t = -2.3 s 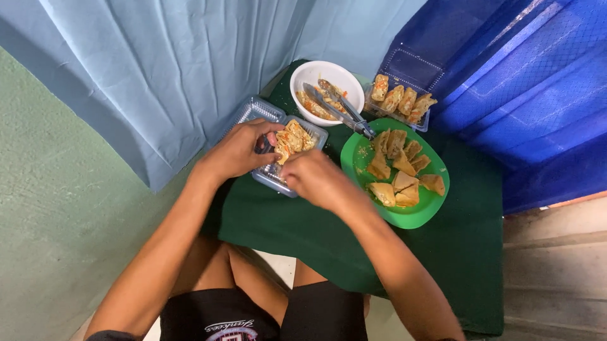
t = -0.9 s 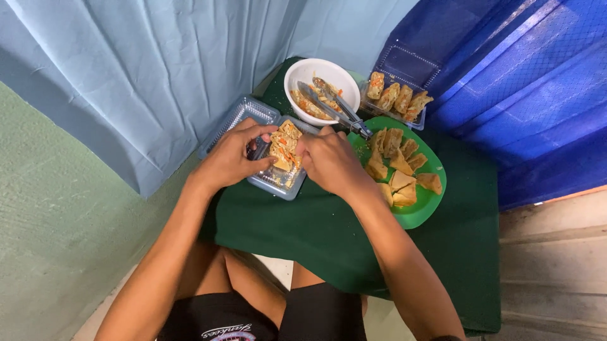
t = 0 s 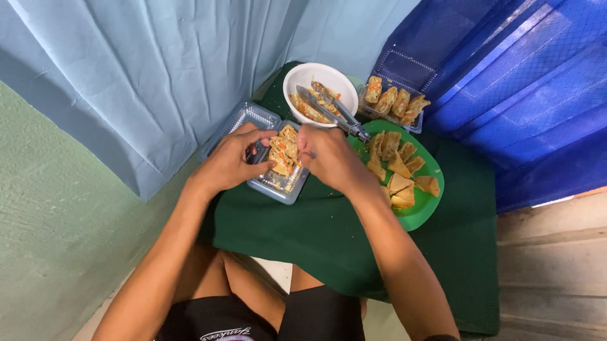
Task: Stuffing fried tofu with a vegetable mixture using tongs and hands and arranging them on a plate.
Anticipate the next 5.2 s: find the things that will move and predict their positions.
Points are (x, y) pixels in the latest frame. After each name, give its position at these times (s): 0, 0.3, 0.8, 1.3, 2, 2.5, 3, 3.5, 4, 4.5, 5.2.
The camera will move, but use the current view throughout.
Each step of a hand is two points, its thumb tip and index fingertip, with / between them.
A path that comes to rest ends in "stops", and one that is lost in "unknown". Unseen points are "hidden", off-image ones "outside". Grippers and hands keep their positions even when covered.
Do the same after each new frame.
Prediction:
left hand: (270, 167)/(274, 134) (271, 168)/(274, 135) (272, 168)/(275, 135) (271, 168)/(275, 136) (272, 169)/(275, 135) (273, 170)/(276, 134) (271, 172)/(274, 130) (316, 137)/(331, 112) (397, 149)/(387, 117) (371, 108)/(368, 77) (338, 125)/(340, 166)
right hand: (300, 159)/(303, 153) (299, 133)/(287, 131) (298, 168)/(294, 137) (310, 150)/(309, 119) (308, 158)/(303, 130) (301, 142)/(300, 107) (311, 141)/(307, 131) (366, 143)/(362, 115) (420, 129)/(408, 100) (382, 150)/(378, 119) (380, 126)/(371, 138)

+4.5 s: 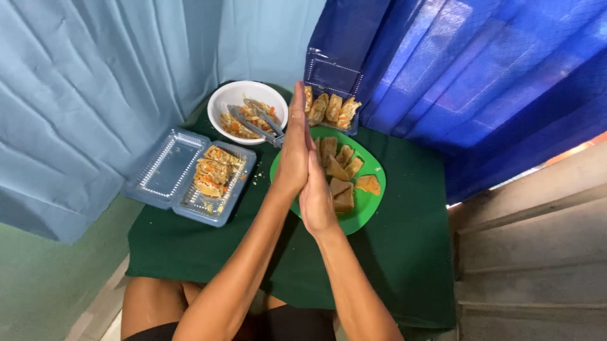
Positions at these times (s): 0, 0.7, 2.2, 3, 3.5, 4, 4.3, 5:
fried tofu pocket: (337, 170) (337, 170) (337, 170) hidden hidden (339, 161) (343, 157) (326, 153)
fried tofu triangle: (318, 174) (318, 174) (318, 174) (322, 158) (324, 158) (321, 155) (323, 155) hidden
left hand: (297, 114)/(292, 84) (267, 135)/(278, 175) (308, 178)/(310, 168) (313, 176)/(320, 137) (314, 169)/(326, 150) (314, 159)/(319, 147) (312, 159)/(321, 146) (321, 158)/(324, 134)
right hand: (307, 155)/(305, 124) (309, 130)/(307, 143) (354, 147)/(352, 142) (326, 160)/(331, 146) (332, 157)/(334, 157) (342, 169)/(344, 163) (350, 155)/(358, 145) (339, 156)/(339, 147)

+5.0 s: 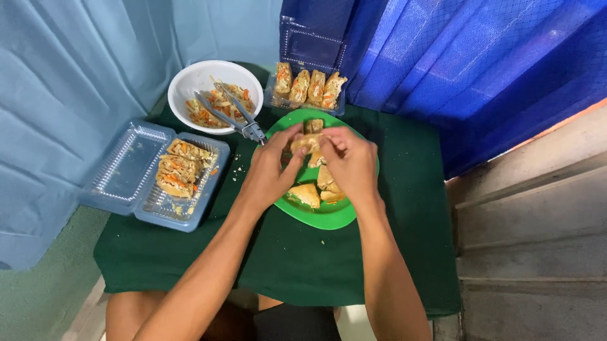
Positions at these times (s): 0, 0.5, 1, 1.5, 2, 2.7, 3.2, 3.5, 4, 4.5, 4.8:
fried tofu pocket: (306, 144) (310, 145) (310, 144) (310, 142) (278, 156) (263, 165) (255, 161) (257, 162) (258, 162) (260, 164) (264, 161)
left hand: (302, 149)/(303, 123) (302, 151)/(310, 133) (301, 155)/(303, 131) (319, 167)/(306, 125) (291, 180)/(267, 134) (279, 181)/(246, 147) (273, 175)/(241, 142) (266, 175)/(246, 146) (269, 174)/(248, 147) (270, 178)/(248, 148) (275, 177)/(249, 142)
right hand: (323, 144)/(321, 135) (313, 148)/(315, 132) (318, 140)/(318, 134) (319, 136)/(317, 132) (316, 135)/(308, 137) (288, 153)/(284, 144) (299, 152)/(294, 156) (296, 156)/(298, 171) (309, 148)/(299, 144) (296, 155)/(299, 168) (287, 153)/(291, 134)

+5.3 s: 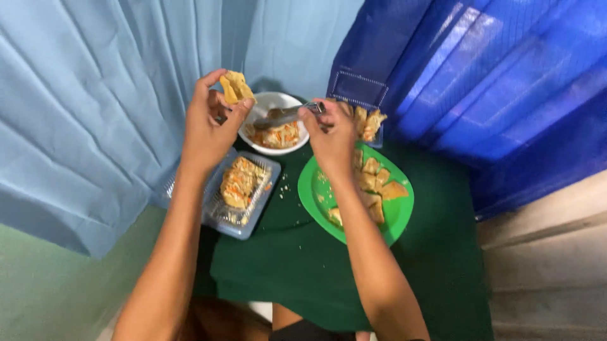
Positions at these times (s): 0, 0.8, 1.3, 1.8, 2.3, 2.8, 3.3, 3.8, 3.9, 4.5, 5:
metal tongs: (288, 115) (288, 110) (297, 117) (304, 99) (303, 89) (304, 90) (315, 78) (295, 77) (301, 74) (315, 87) (288, 106)
fried tofu pocket: (236, 88) (237, 101) (236, 103) (235, 102) (235, 103) (237, 104) stops
left hand: (247, 101)/(223, 74) (248, 112)/(227, 92) (247, 111)/(229, 96) (246, 110)/(227, 95) (245, 110)/(226, 94) (246, 117)/(228, 96) (246, 122)/(228, 97) (250, 127)/(231, 99) (250, 126)/(230, 98) (249, 120)/(226, 94) (249, 119)/(228, 96)
right hand: (300, 113)/(312, 102) (303, 96)/(308, 103) (316, 89)/(317, 115) (307, 91)/(323, 94) (308, 76)/(322, 77) (302, 82)/(316, 83) (334, 67)/(339, 70) (316, 63)/(324, 65) (322, 61)/(330, 63) (326, 73)/(337, 75) (302, 95)/(307, 100)

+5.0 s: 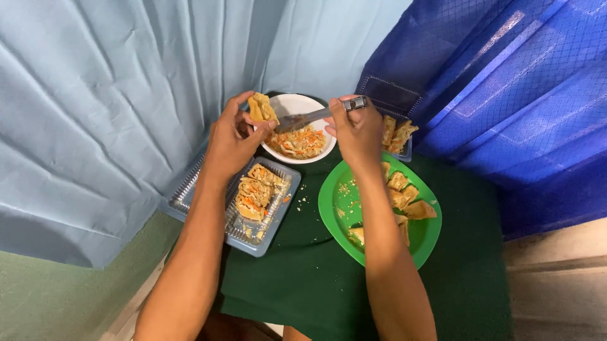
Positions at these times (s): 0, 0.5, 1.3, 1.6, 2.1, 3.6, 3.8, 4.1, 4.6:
metal tongs: (319, 115) (335, 124) (345, 106) (348, 108) (358, 99) (340, 94) (333, 95) (333, 103) (320, 107)
right hand: (334, 103)/(337, 108) (351, 98)/(354, 121) (341, 100)/(350, 103) (347, 99)/(357, 101) (379, 89)/(379, 89) (369, 82)/(371, 82) (355, 82)/(360, 81) (345, 90)/(353, 87) (331, 94)/(339, 92)

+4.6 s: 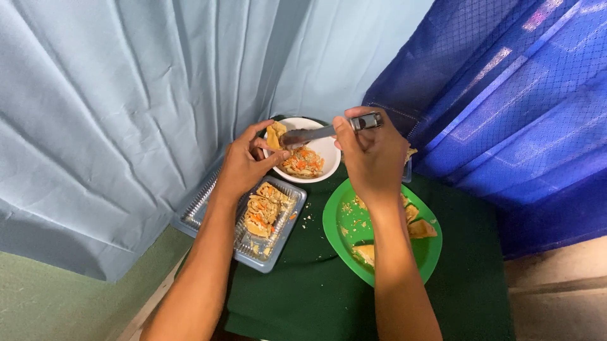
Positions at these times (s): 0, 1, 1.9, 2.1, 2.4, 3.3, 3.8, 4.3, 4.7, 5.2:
metal tongs: (328, 131) (355, 134) (344, 123) (339, 122) (339, 125) (346, 137) (359, 133) (352, 141) (372, 131) (345, 122)
right hand: (339, 119)/(346, 117) (361, 113)/(373, 127) (360, 111)/(368, 111) (351, 114)/(359, 113) (347, 118)/(356, 116) (346, 126)/(355, 129) (362, 121)/(373, 121) (358, 125)/(367, 129) (391, 119)/(393, 119) (368, 108)/(375, 107)

